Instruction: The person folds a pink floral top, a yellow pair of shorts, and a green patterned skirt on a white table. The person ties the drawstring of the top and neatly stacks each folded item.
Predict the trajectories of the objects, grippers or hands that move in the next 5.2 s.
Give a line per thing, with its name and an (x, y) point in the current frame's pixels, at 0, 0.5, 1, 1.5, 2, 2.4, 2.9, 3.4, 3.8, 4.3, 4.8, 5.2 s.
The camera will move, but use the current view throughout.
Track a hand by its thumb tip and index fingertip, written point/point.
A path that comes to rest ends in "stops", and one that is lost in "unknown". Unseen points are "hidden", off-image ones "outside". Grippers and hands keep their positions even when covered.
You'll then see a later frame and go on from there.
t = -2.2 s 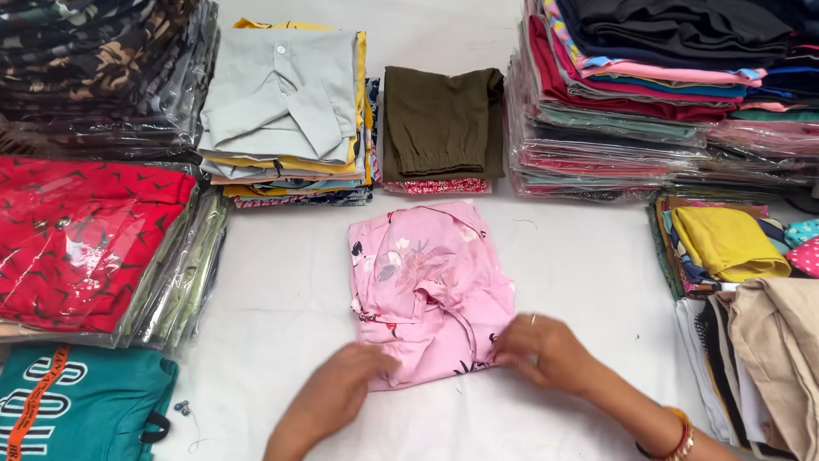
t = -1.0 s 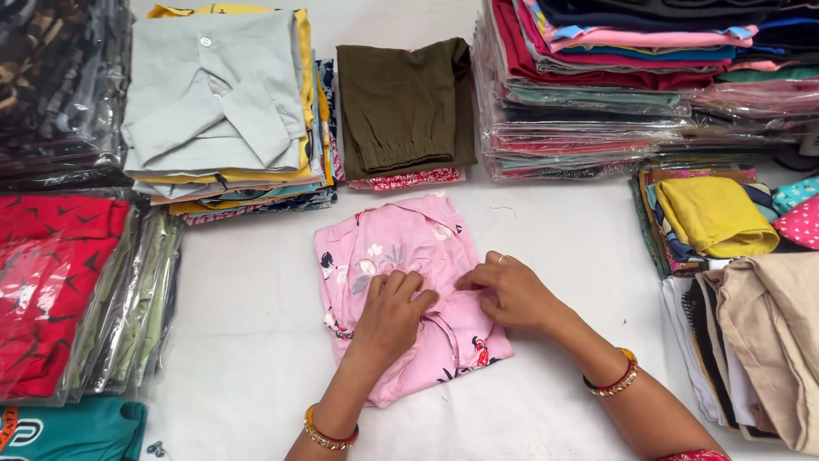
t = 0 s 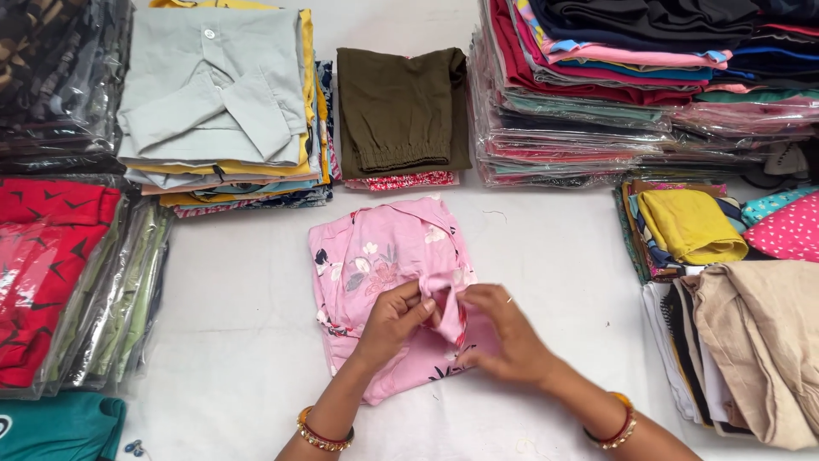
pink floral top: (402, 295) (404, 296) (408, 302) (404, 301) (403, 298) (402, 300) (405, 305) (408, 317) (397, 318) (405, 308) (406, 303) (399, 293)
left hand: (432, 304)/(443, 297) (434, 308)/(441, 296) (404, 317)/(415, 293) (410, 346)/(427, 300) (431, 303)/(453, 260) (457, 318)/(463, 250) (453, 351)/(467, 312) (459, 380)/(494, 381) (565, 389)/(590, 263) (452, 381)/(461, 322) (384, 243)/(390, 215) (356, 392)/(386, 351)
right hand: (459, 350)/(461, 298) (485, 325)/(474, 303) (503, 339)/(484, 329) (510, 343)/(487, 324) (513, 336)/(489, 319) (501, 352)/(487, 332) (511, 378)/(494, 388) (477, 338)/(458, 300) (482, 349)/(468, 326) (500, 318)/(486, 315) (454, 306)/(446, 273) (485, 351)/(467, 330)

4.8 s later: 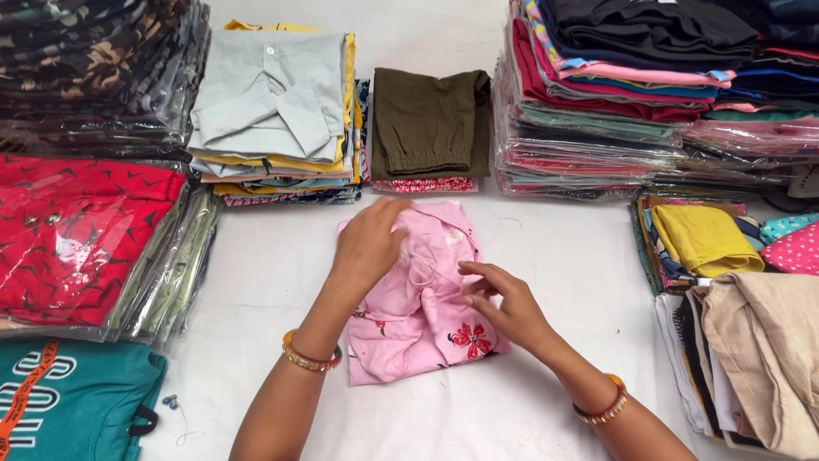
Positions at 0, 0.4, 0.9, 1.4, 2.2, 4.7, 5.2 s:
left hand: (405, 235)/(412, 210) (370, 373)/(400, 337) (369, 376)/(376, 355) (401, 343)/(401, 334) (394, 330)/(390, 325) (359, 246)/(362, 210) (359, 241)/(349, 206)
right hand: (466, 300)/(461, 268) (494, 348)/(477, 326) (509, 335)/(493, 323) (425, 359)/(422, 338) (461, 409)/(481, 387) unknown

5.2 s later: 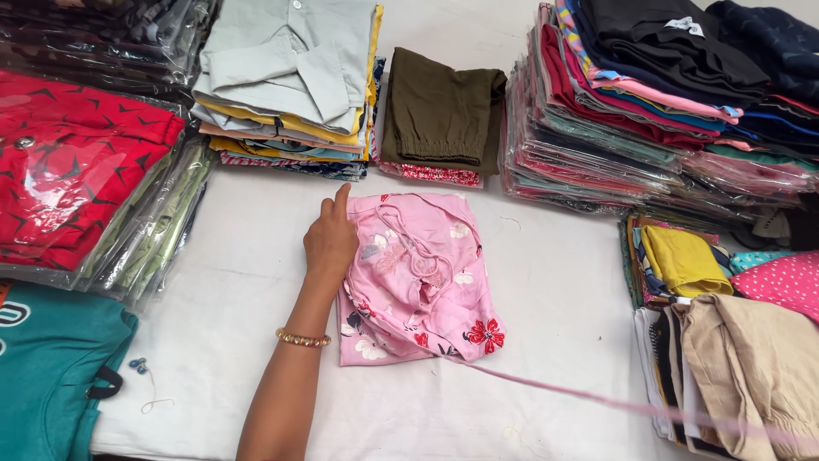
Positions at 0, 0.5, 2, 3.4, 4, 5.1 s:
left hand: (348, 225)/(344, 186) (388, 343)/(397, 328) (429, 290)/(432, 270) (422, 289)/(414, 291) (433, 286)/(419, 284) (418, 308)/(415, 305)

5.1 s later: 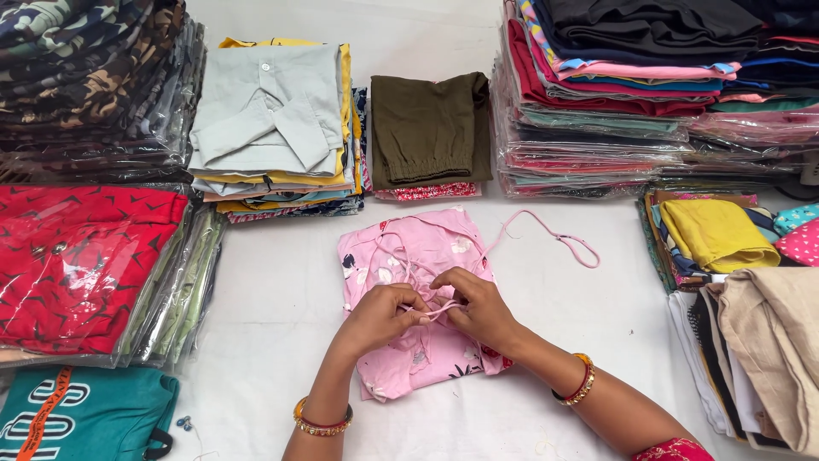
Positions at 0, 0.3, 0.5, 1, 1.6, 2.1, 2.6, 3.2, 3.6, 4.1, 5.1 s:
left hand: (427, 319)/(425, 317) (424, 302)/(422, 311) (422, 297)/(421, 309) (405, 284)/(400, 285) (406, 284)/(407, 280) (383, 309)/(385, 295) (371, 280)/(374, 283) (335, 293)/(338, 303) (332, 264)/(340, 285) (398, 284)/(411, 285) (419, 280)/(418, 277)
right hand: (449, 309)/(437, 287) (446, 306)/(436, 285) (437, 309)/(434, 300) (565, 399)/(556, 385) (583, 249)/(590, 232) (478, 296)/(475, 289) (488, 303)/(486, 294) (523, 323)/(518, 316) (508, 346)/(500, 339) (452, 298)/(445, 296) (430, 283)/(432, 277)

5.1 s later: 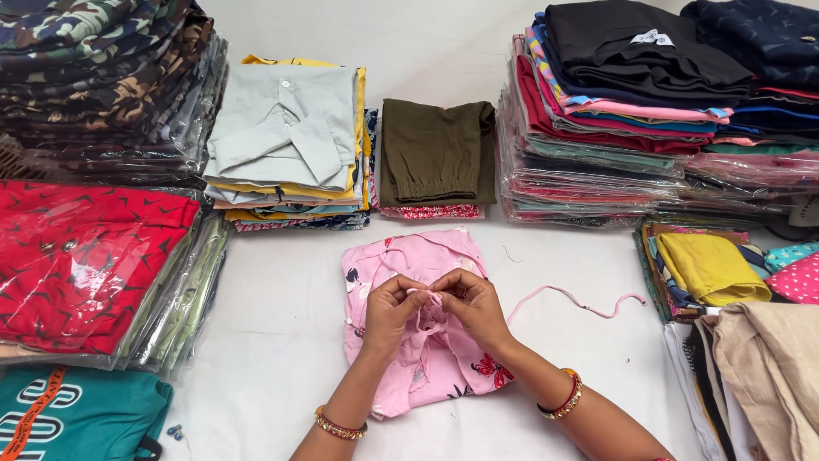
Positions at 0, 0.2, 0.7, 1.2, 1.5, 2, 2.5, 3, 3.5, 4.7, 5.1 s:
left hand: (424, 293)/(424, 291) (420, 287)/(415, 291) (432, 295)/(422, 297) (428, 302)/(430, 302) (426, 300)/(429, 307) (423, 302)/(424, 301) (391, 283)/(395, 275) (384, 280)/(385, 276) (358, 266)/(363, 259) (342, 267)/(344, 277) (299, 261)/(310, 270)
right hand: (435, 297)/(437, 291) (431, 304)/(431, 286) (441, 293)/(439, 285) (452, 300)/(447, 293) (448, 303)/(447, 294) (447, 314)/(438, 308) (465, 327)/(464, 320) (480, 360)/(481, 341) (487, 382)/(490, 374) (497, 386)/(495, 380) (495, 391)/(494, 384)

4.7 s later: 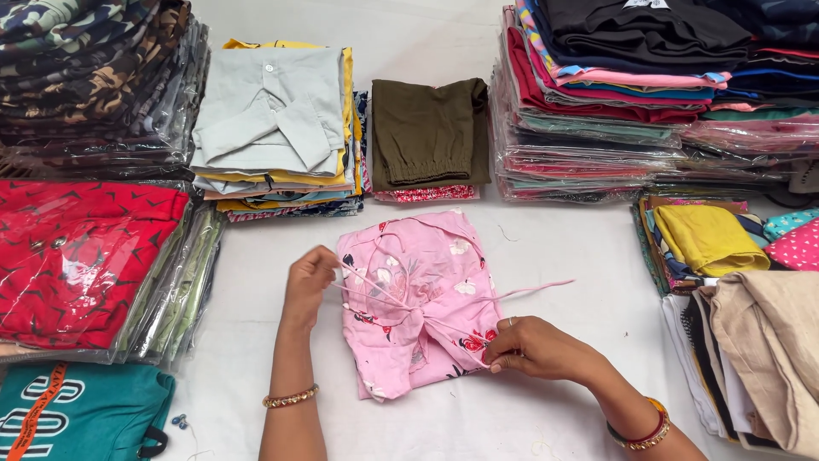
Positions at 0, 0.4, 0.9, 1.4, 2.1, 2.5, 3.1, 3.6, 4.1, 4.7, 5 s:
left hand: (333, 258)/(336, 268) (290, 253)/(301, 262) (288, 252)/(300, 262) (326, 247)/(334, 255) (379, 269)/(386, 266) (383, 267)/(391, 262) (364, 345)/(380, 327) (351, 378)/(383, 357) (354, 380)/(377, 359) (407, 323)/(421, 304) (404, 313)/(411, 295)
right hand: (493, 372)/(490, 366) (491, 377)/(490, 370) (506, 400)/(506, 394) (499, 369)/(496, 362) (481, 320)/(476, 313) (462, 291)/(455, 284) (505, 326)/(488, 313) (497, 344)/(487, 330) (520, 342)/(497, 334) (461, 300)/(461, 291) (469, 288)/(463, 274)

